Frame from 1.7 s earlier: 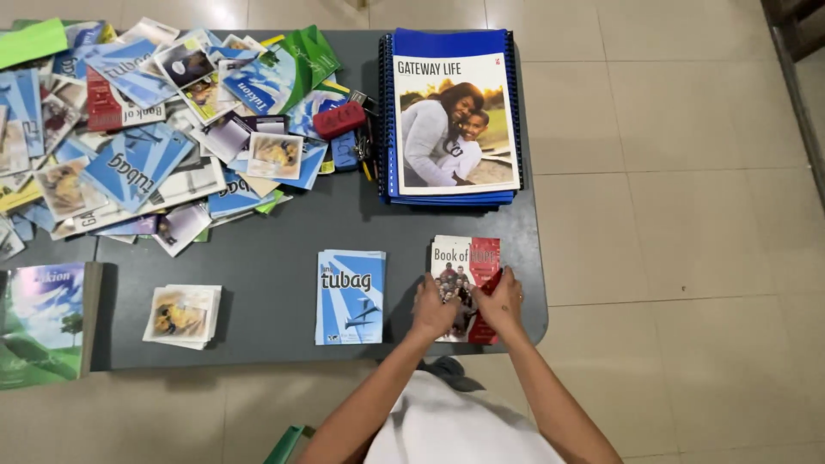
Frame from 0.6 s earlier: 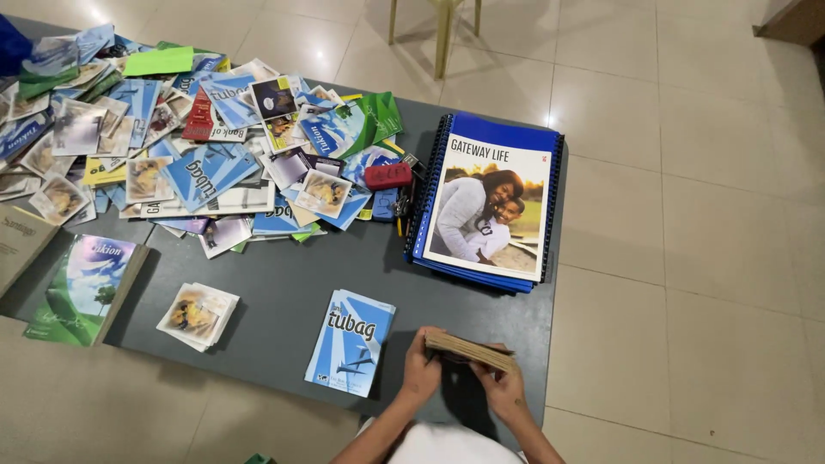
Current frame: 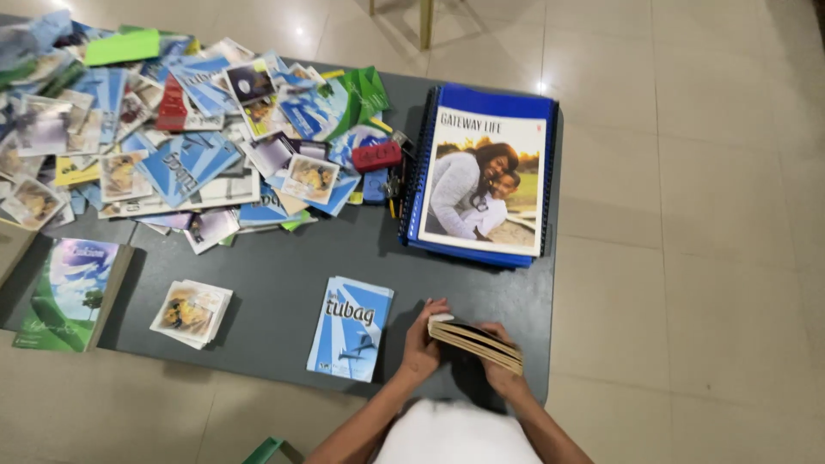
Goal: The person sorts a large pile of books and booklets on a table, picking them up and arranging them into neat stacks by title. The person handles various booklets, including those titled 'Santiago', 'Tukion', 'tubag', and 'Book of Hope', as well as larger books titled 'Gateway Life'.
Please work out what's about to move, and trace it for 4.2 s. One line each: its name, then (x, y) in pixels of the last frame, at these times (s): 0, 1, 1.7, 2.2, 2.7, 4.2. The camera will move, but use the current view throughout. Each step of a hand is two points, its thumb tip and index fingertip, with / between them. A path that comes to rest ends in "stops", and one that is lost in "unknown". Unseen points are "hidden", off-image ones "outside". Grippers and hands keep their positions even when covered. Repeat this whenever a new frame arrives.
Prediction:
stack of red and white Book of Hope booklets: (476, 344) (468, 344) (474, 327) (466, 327) (430, 346) hidden
left hand: (442, 326)/(446, 309) (435, 326)/(440, 320) (432, 359)/(431, 335) (437, 364)/(427, 329) (350, 371)/(349, 346) outside
right hand: (474, 343)/(476, 331) (478, 349)/(479, 330) (484, 356)/(499, 338) (481, 358)/(508, 338) (349, 361)/(346, 338) outside

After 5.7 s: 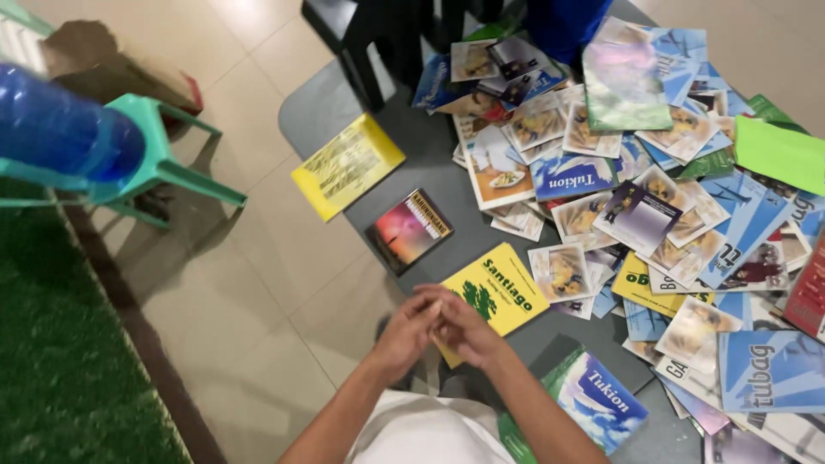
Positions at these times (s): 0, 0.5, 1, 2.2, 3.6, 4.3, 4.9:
blue and red Santiago booklet: (462, 88) (462, 88) (408, 95) (389, 239) outside outside outside
left hand: (436, 306)/(448, 302) (394, 135)/(396, 130) (388, 116)/(389, 107) (369, 208)/(375, 175) outside outside outside/(592, 433)
right hand: (449, 307)/(419, 293) (418, 208)/(418, 202) (390, 205)/(393, 204) (429, 285)/(430, 274) outside outside outside

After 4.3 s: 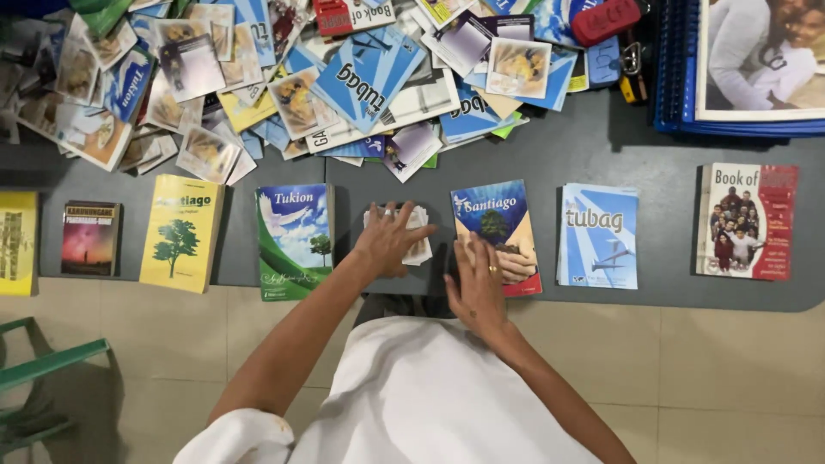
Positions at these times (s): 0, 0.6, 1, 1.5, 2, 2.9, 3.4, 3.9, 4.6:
blue and red Santiago booklet: (496, 238) (480, 239) (480, 239) (480, 239) (480, 239) (486, 244) (483, 242) (482, 250) (482, 250)
stack of small white picture cards: (400, 235) (414, 223) (381, 232) (376, 237) stops
left hand: (401, 276)/(428, 228) (406, 233)/(372, 219) (358, 243)/(344, 217) (358, 244)/(351, 223) (361, 245)/(354, 228) (417, 284)/(414, 242) (471, 310)/(456, 262) (401, 308)/(385, 258) (136, 383)/(100, 336)
right hand: (447, 277)/(458, 240) (426, 237)/(445, 228) (384, 243)/(397, 221) (379, 248)/(391, 224) (385, 244)/(404, 222) (461, 254)/(484, 225) (472, 274)/(485, 245) (395, 287)/(395, 255) (126, 372)/(113, 329)

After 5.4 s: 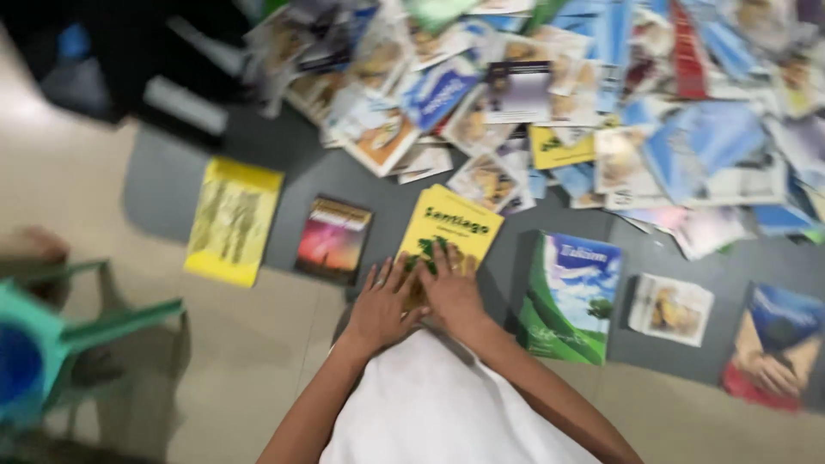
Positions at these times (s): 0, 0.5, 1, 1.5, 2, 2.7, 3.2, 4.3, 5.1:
blue and green Tukion booklet: (434, 93) (434, 93) (434, 93) (434, 93) (459, 99) (386, 152) (390, 257) outside (645, 361)
left hand: (430, 310)/(422, 263) (384, 275)/(399, 245) (329, 228)/(338, 193) (328, 241)/(337, 206) (327, 238)/(336, 205) (332, 219)/(344, 174) (349, 249)/(357, 177) outside/(618, 433) (606, 373)/(580, 319)
right hand: (431, 307)/(424, 261) (400, 275)/(409, 239) (347, 227)/(352, 193) (363, 210)/(375, 188) (447, 133)/(460, 139) (409, 198)/(431, 181) (445, 285)/(469, 267) outside (652, 390)/(680, 348)

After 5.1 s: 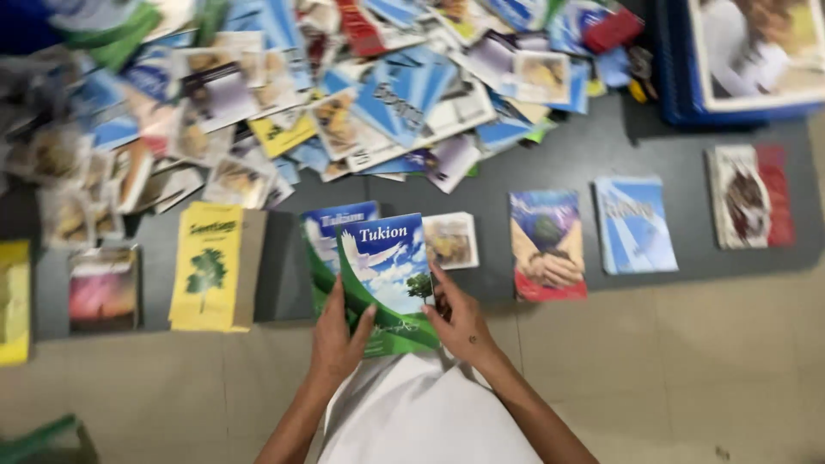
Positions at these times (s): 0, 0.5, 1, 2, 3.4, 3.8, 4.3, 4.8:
blue and green Tukion booklet: (388, 284) (358, 267) (352, 273) (282, 247) (282, 247) hidden hidden hidden
blue and green Tukion booklet: (146, 73) (146, 73) (146, 73) (169, 101) (348, 273) (353, 267) (370, 272) (364, 285)
stack of blue and green Tukion booklets: (330, 251) (330, 251) (330, 251) (330, 251) (330, 251) (330, 251) (370, 272) (363, 270)
left hand: (376, 310)/(340, 270) (347, 290)/(311, 264) (348, 298)/(307, 269) (138, 184)/(122, 149) (327, 273)/(323, 276) (357, 285)/(312, 260) (356, 258)/(342, 250) (345, 299)/(327, 262)
right hand: (425, 309)/(434, 263) (385, 297)/(407, 248) (366, 308)/(385, 263) (208, 137)/(209, 138) (371, 283)/(393, 249) (371, 275)/(402, 238) (380, 266)/(414, 248) (380, 287)/(383, 253)

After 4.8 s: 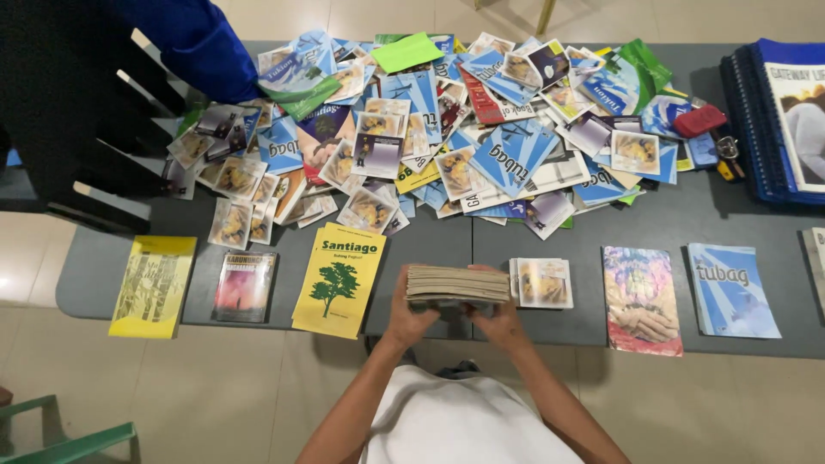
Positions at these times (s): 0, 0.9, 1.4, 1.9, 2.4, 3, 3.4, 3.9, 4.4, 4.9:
blue and red Santiago booklet: (642, 300) (642, 300) (642, 300) (642, 300) (642, 300) (642, 300) (642, 300) (642, 300) (637, 292) (632, 283)
blue and green Tukion booklet: (456, 299) (451, 295) (429, 300) stops
stack of blue and green Tukion booklets: (456, 286) (451, 298) (429, 302) stops
blue and red Santiago booklet: (325, 139) (325, 139) (325, 139) (322, 154) (250, 158) (279, 228) (399, 265) (602, 292) (623, 299) (647, 289)
left hand: (437, 311)/(427, 275) (439, 304)/(405, 276) (385, 287)/(364, 261) (320, 186)/(308, 186) (244, 196)/(246, 197) (267, 274)/(269, 253) (374, 312)/(370, 283) (580, 337)/(559, 289) (605, 318)/(577, 290) (600, 309)/(588, 293)
right hand: (465, 307)/(473, 275) (456, 311)/(485, 286) (402, 294)/(412, 262) (298, 270)/(303, 251) (318, 235)/(321, 232) (331, 280)/(335, 268) (431, 315)/(439, 297) (627, 325)/(638, 302) (628, 321)/(656, 304) (654, 308)/(675, 289)

